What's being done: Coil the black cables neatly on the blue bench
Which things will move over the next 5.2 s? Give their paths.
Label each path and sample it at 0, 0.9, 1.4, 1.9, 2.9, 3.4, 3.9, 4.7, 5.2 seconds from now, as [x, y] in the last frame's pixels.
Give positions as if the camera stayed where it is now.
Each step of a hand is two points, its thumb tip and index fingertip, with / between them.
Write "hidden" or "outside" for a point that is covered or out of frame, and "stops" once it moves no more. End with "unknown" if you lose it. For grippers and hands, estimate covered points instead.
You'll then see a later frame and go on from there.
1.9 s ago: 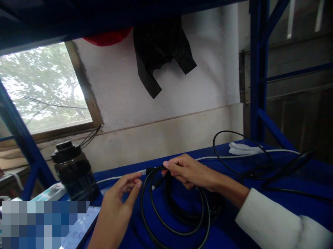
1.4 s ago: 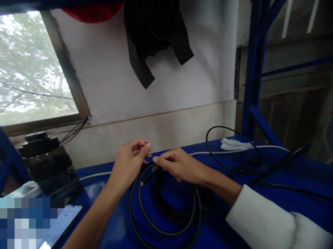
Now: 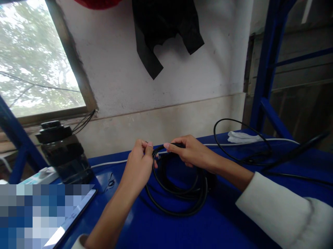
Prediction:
coiled thick black cable: [176, 180] [177, 182] [178, 186] [178, 188] [177, 190] [177, 191] [175, 190] stops
small black twist tie: [146, 142] [153, 143] [160, 146] [161, 145] [164, 146] [168, 145] [168, 150] hidden hidden
left hand: [154, 142]/[153, 150] [161, 142]/[158, 149] [161, 147]/[163, 150] [164, 150]/[168, 151] [163, 147]/[165, 150] [167, 155]/[169, 148] [164, 156]/[172, 149] [161, 154]/[168, 148] [164, 154]/[168, 153]
right hand: [163, 144]/[170, 155] [163, 146]/[164, 154] [163, 149]/[161, 155] [162, 147]/[162, 152] [165, 147]/[167, 151] [167, 144]/[171, 152] [167, 155]/[171, 159] [165, 156]/[169, 159] [161, 153]/[168, 155]

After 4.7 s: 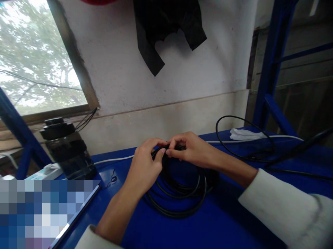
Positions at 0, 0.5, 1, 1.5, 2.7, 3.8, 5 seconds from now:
left hand: [163, 151]/[170, 145] [165, 150]/[169, 149] [170, 154]/[169, 150] [169, 151]/[169, 148] [167, 147]/[169, 148] [166, 148]/[164, 147] [168, 150]/[169, 154]
right hand: [167, 153]/[171, 156] [163, 149]/[170, 152] [163, 146]/[169, 149] [162, 143]/[168, 148] [163, 141]/[169, 154] [162, 142]/[173, 155] [164, 143]/[172, 154]

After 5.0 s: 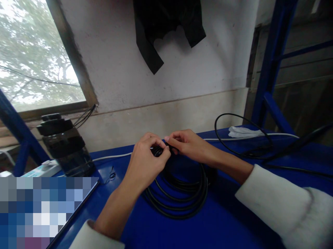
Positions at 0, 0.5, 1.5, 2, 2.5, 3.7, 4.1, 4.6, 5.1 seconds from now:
right hand: [163, 139]/[170, 150] [164, 142]/[168, 150] [162, 145]/[168, 154] [164, 145]/[168, 155] [163, 146]/[168, 154] [164, 144]/[168, 155] stops

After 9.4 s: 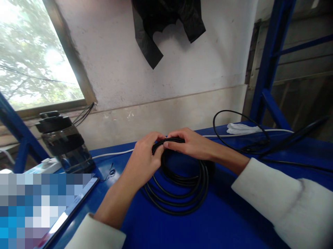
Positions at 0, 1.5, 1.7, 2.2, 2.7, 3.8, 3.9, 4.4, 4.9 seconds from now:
coiled thick black cable: [176, 176] [174, 177] [175, 177] [174, 177] [174, 177] [176, 180] [176, 183] [178, 182] [178, 181]
left hand: [163, 145]/[168, 143] [167, 143]/[168, 143] [165, 143]/[167, 144] [164, 145]/[166, 142] [166, 143]/[167, 145] [167, 145]/[169, 147] [167, 146]/[170, 147] [168, 147]/[166, 145] [171, 143]/[163, 145]
right hand: [164, 146]/[169, 151] [167, 147]/[165, 146] [166, 147]/[164, 146] [165, 147]/[162, 144] [166, 146]/[163, 145] [166, 148]/[166, 150] [167, 149]/[167, 151] [165, 150]/[163, 149] [165, 148]/[163, 153]

